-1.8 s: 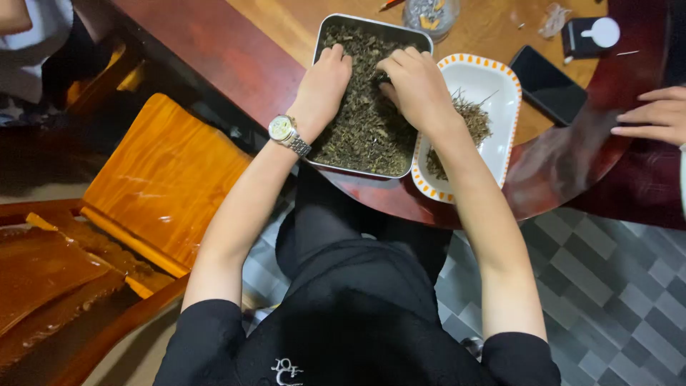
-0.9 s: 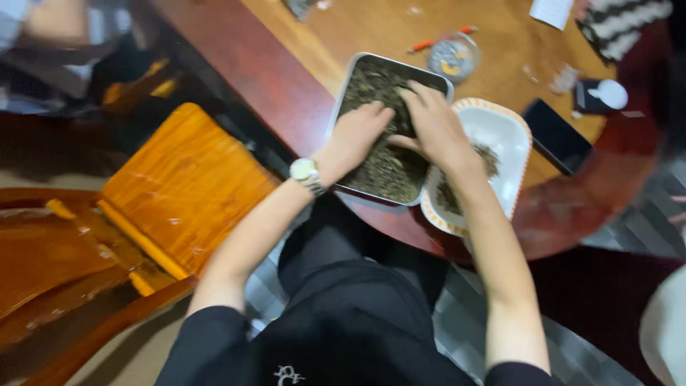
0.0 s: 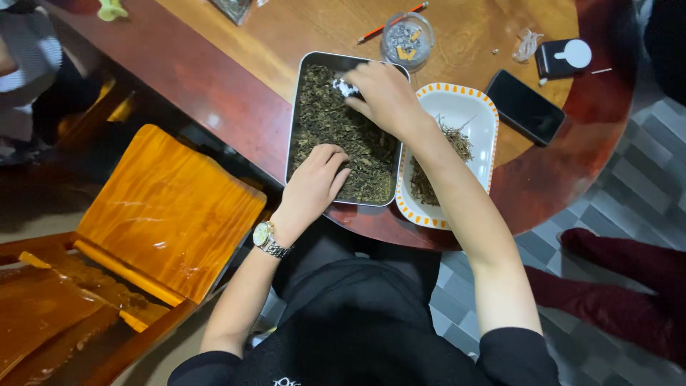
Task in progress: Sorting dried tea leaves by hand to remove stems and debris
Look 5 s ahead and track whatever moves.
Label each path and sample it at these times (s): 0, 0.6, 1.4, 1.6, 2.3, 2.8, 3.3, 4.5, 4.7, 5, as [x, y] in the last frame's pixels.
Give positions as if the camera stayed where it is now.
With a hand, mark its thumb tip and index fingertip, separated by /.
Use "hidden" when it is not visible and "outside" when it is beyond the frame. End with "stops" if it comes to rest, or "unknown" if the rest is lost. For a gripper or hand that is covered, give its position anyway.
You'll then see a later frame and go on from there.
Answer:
left hand: [350, 170]/[348, 161] [349, 170]/[347, 159] [351, 145]/[354, 113] [343, 135]/[351, 113] [352, 106]/[353, 98] [354, 117]/[354, 107] [365, 104]/[364, 97] [395, 172]/[398, 172] [399, 177]/[401, 176] [376, 167]/[379, 166]
right hand: [347, 102]/[343, 78] [350, 122]/[348, 104] [366, 146]/[367, 112] [367, 149]/[371, 104] [379, 118]/[375, 97] [435, 150]/[434, 155] [457, 175]/[456, 178] [407, 179]/[410, 166] [406, 182]/[407, 176] [403, 149]/[395, 132]

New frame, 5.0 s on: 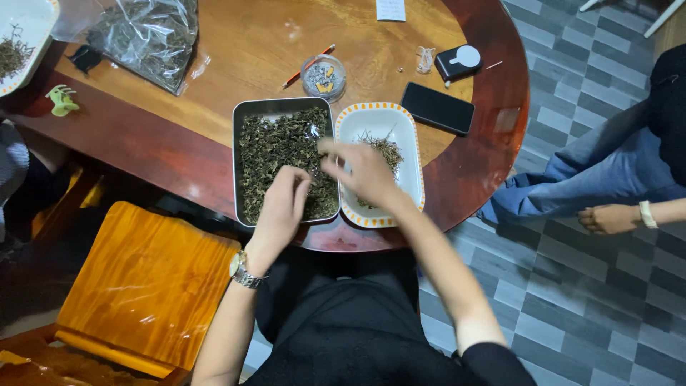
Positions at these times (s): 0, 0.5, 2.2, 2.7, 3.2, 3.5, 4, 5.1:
left hand: [306, 181]/[308, 179] [291, 189]/[293, 185] [281, 189]/[280, 185] [280, 188]/[281, 183] [281, 193]/[276, 185] [288, 210]/[276, 195] [289, 210]/[277, 200] [286, 188]/[265, 157]
right hand: [324, 159]/[316, 148] [318, 66]/[315, 34] [325, 80]/[321, 43] outside unknown

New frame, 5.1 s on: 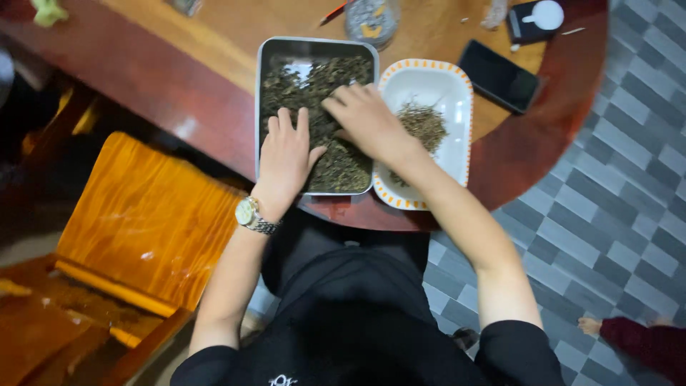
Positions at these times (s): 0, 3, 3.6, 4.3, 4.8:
pile of dried tea leaves: [317, 125] [319, 91] [319, 91] [323, 115] [324, 115]
left hand: [322, 152]/[303, 113] [313, 118]/[307, 110] [351, 159]/[341, 141] [344, 158]/[328, 149] [326, 144]/[318, 130]
right hand: [342, 135]/[327, 105] outside [432, 122]/[420, 111] [364, 117]/[362, 99] [344, 131]/[339, 95]

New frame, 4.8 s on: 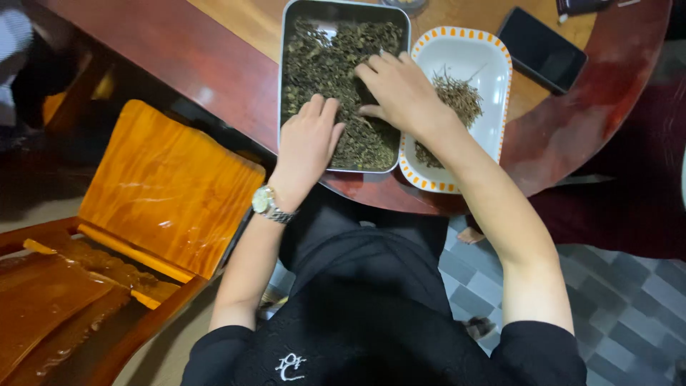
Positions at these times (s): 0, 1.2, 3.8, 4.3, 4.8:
pile of dried tea leaves: [341, 94] [359, 100] [673, 336] [673, 336] [316, 151]
right hand: [361, 113]/[358, 74] [343, 112]/[350, 106] unknown

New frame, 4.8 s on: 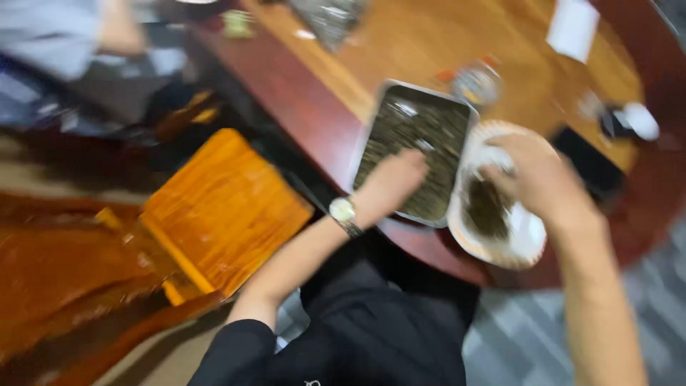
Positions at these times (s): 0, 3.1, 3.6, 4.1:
pile of dried tea leaves: [413, 155] hidden hidden [590, 194]
right hand: [491, 170]/[493, 146] [593, 232]/[593, 232] [590, 232]/[593, 234] [467, 170]/[480, 155]

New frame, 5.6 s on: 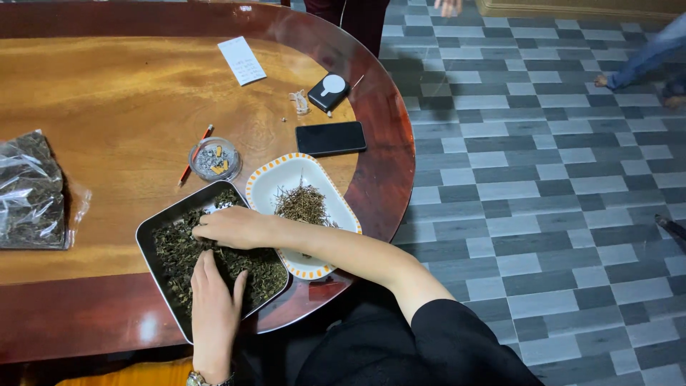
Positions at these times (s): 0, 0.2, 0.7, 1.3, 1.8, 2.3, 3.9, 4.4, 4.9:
pile of dried tea leaves: [214, 257] [216, 255] [216, 256] [220, 261] [219, 259] [218, 259] [151, 382] [151, 382] [198, 274]
left hand: [245, 273]/[209, 251] [238, 268]/[201, 247] [225, 269]/[194, 253] [226, 262]/[191, 236] [215, 255]/[203, 241] [212, 258]/[208, 248] [127, 356]/[68, 272] [193, 267]/[125, 232] [203, 257]/[196, 247]
right hand: [218, 239]/[206, 236] [216, 242]/[202, 240] [235, 250]/[210, 223] [218, 252]/[207, 241] [220, 255]/[203, 239] [226, 248]/[217, 240] [238, 296]/[187, 205] [196, 283]/[167, 238] [228, 245]/[222, 236]

